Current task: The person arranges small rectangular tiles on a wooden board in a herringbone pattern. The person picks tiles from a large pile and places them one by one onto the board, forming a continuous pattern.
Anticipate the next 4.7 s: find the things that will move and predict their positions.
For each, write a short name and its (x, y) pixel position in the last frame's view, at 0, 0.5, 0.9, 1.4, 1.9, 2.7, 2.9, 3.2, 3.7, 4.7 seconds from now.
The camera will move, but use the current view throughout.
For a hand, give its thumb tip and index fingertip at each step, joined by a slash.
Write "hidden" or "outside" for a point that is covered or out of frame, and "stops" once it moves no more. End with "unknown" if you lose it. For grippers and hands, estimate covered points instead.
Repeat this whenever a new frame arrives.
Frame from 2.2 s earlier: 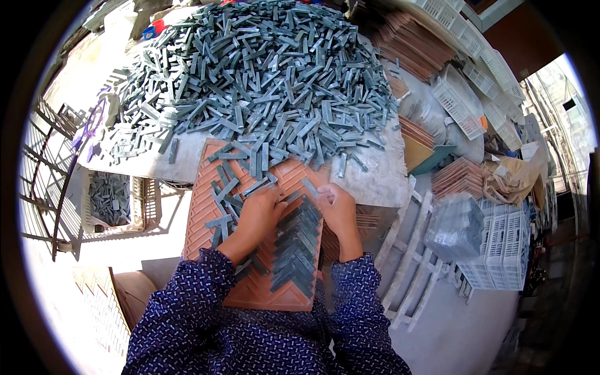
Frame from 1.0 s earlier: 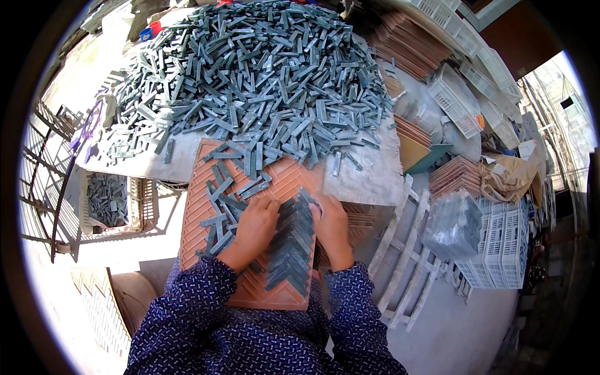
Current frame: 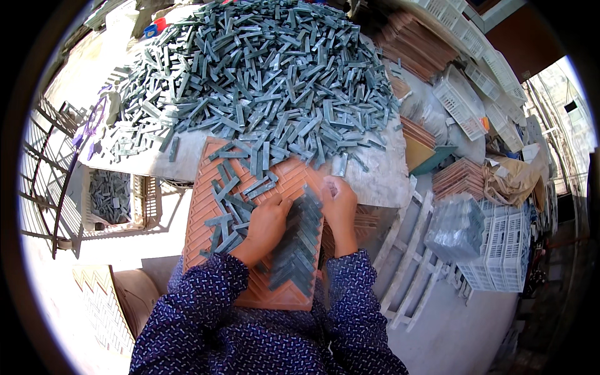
gray-green rectangular tile: (336, 166) (331, 168) (315, 190) stops
gray-green rectangular tile: hidden hidden hidden hidden hidden hidden hidden (309, 185) (291, 200) (298, 193)
left hand: (286, 211)/(288, 204) (290, 216)/(291, 206) (288, 216)/(289, 206) (285, 216)/(287, 207) (287, 218)/(287, 208) (285, 213)/(286, 205) (288, 213)/(287, 206) (290, 210)/(288, 197) (276, 202)/(278, 198) (284, 198)/(281, 193)
right hand: (322, 185)/(326, 180) (332, 178)/(336, 173) (319, 200)/(325, 194) (319, 195)/(322, 189) (316, 194)/(323, 191) (313, 164)/(327, 160) (318, 162)/(329, 161) (312, 187)/(321, 174) (321, 229)/(321, 221) (329, 261)/(330, 256)

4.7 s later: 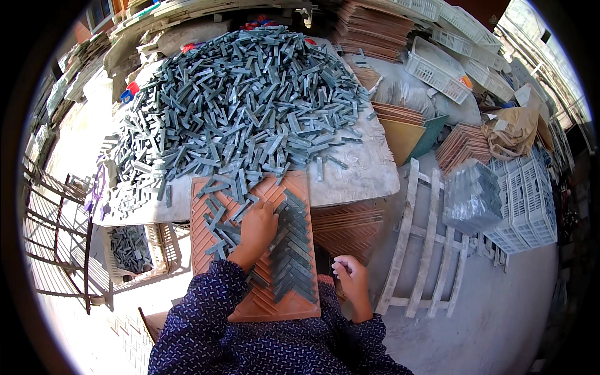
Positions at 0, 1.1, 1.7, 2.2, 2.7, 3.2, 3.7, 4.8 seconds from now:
gray-green rectangular tile: (280, 207) (279, 189) (273, 207) (277, 202) (277, 202) (277, 202) (277, 202) hidden
left hand: (275, 216)/(270, 212) (276, 192)/(272, 185) (269, 217)/(266, 209) (272, 213)/(270, 204) (276, 226)/(270, 217) (195, 224)/(191, 221) (116, 258)/(109, 252) (175, 285)/(175, 281)
right hand: (334, 265)/(335, 260) (338, 270)/(339, 264) (333, 270)/(335, 264) (333, 271)/(335, 265) (331, 269)/(332, 264) (323, 239)/(323, 234) (301, 172)/(301, 163) (281, 196)/(285, 191)

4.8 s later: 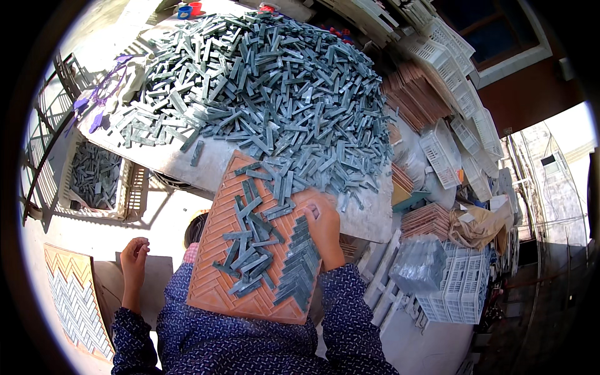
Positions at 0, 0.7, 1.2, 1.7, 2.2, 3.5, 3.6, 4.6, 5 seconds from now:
gray-green rectangular tile: hidden (320, 199) (310, 205) (307, 212) (308, 209) hidden hidden hidden hidden
gray-green rectangular tile: hidden hidden hidden hidden (296, 244) (281, 298) (280, 298) (261, 293) (262, 293)
left hand: (144, 246)/(146, 241) (153, 252)/(154, 247) (155, 252)/(157, 248) (158, 253)/(159, 248) (247, 297)/(261, 269) (248, 251)/(255, 245) (248, 249)/(256, 241) (235, 293)/(237, 290) (237, 283)/(242, 272)
right hand: (305, 207)/(310, 205) (331, 202)/(328, 198) (319, 207)/(316, 198) (307, 206)/(310, 198) (296, 253)/(300, 244) (281, 294)/(285, 284) (277, 294)/(281, 285) (262, 297)/(264, 291) (265, 296)/(268, 293)

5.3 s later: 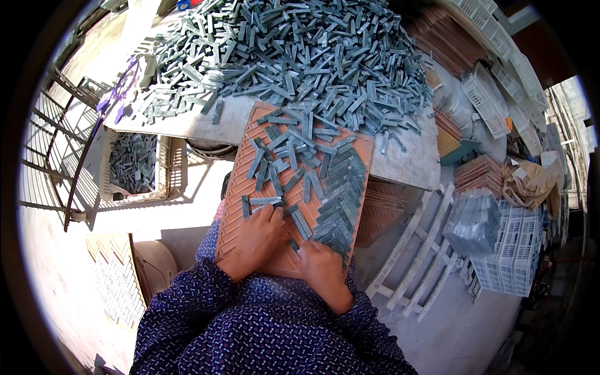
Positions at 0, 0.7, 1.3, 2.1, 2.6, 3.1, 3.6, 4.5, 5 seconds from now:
gray-green rectangular tile: (286, 213) (278, 242) (278, 243) (278, 243) (278, 244) (278, 244) (278, 244) hidden hidden
gray-green rectangular tile: (299, 226) (295, 231) (289, 225) (300, 242) (302, 245) (302, 245) (302, 245) hidden hidden
gray-green rectangular tile: (268, 207) (268, 207) (268, 207) (268, 207) (268, 207) (274, 217) (277, 232) (280, 233) (279, 236)
left hand: (282, 227)/(280, 212) (267, 255)/(267, 243) (269, 252)/(272, 244) (276, 256)/(280, 246) (285, 258)/(292, 249) (267, 227)/(268, 215) (270, 243)/(271, 232) (272, 241)/(276, 231) (267, 247)/(274, 234)
right hand: (300, 253)/(306, 253) (305, 236)/(309, 231) (288, 231)/(293, 222) (299, 234)/(294, 223) (312, 230)/(312, 219) (311, 225)/(308, 206) (304, 231)/(297, 216) (292, 230)/(287, 224) (293, 227)/(289, 223)

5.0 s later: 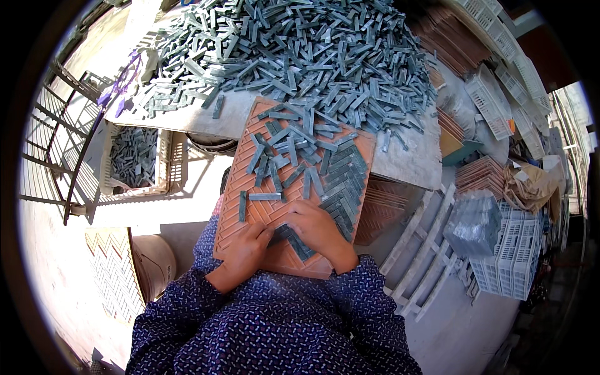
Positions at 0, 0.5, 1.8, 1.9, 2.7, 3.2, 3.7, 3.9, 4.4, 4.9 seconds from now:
gray-green rectangular tile: (265, 197) (271, 195) (278, 221) (278, 221) hidden hidden hidden hidden hidden hidden
gray-green rectangular tile: (293, 176) (293, 176) (293, 176) (293, 176) (293, 176) (293, 176) (293, 176) (293, 176) (298, 175) (279, 210)
gray-green rectangular tile: (276, 176) (276, 176) (276, 176) (276, 176) (303, 198) (306, 209) (306, 211) hidden hidden hidden
left hand: (266, 243)/(273, 230) (264, 217)/(267, 206) (269, 228)/(272, 220) (269, 228)/(272, 221) (274, 234)/(278, 224) (274, 231)/(277, 221) (273, 228)/(276, 220) (286, 216)/(289, 206) (296, 187)/(293, 174) (268, 220)/(270, 208)
right hand: (292, 223)/(288, 220) (283, 200)/(289, 183) (291, 219)/(290, 213) (290, 215)/(289, 210) (311, 209)/(311, 199) (309, 218)/(312, 209) (319, 203)/(322, 199) (315, 195)/(322, 190) (314, 201)/(319, 193) (310, 200)/(310, 190)

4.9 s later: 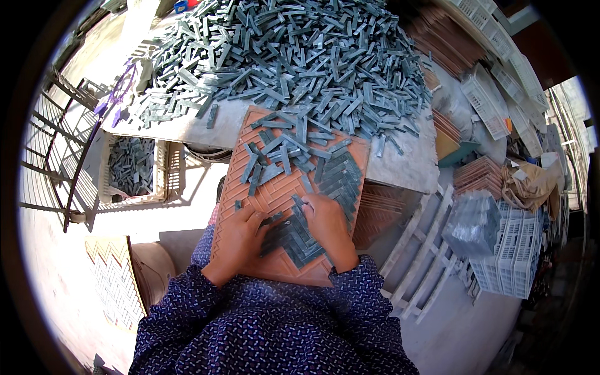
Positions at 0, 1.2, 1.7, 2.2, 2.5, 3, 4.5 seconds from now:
gray-green rectangular tile: (238, 210) (238, 210) (238, 210) (238, 210) (238, 210) (238, 217) (249, 223)
gray-green rectangular tile: (307, 183) (308, 183) (303, 195) (304, 195) (305, 192) (303, 195) hidden
left hand: (263, 228)/(264, 217) (272, 227)/(272, 219) (272, 227)/(273, 218) (271, 229)/(274, 219) (273, 229)/(274, 219) (235, 215)/(231, 209) (244, 234)/(243, 221)
right hand: (305, 208)/(304, 198) (306, 189)/(312, 173) (309, 197)/(301, 182) (309, 198)/(302, 182) (308, 201)/(304, 183) (310, 205)/(310, 198) (288, 208)/(296, 199)

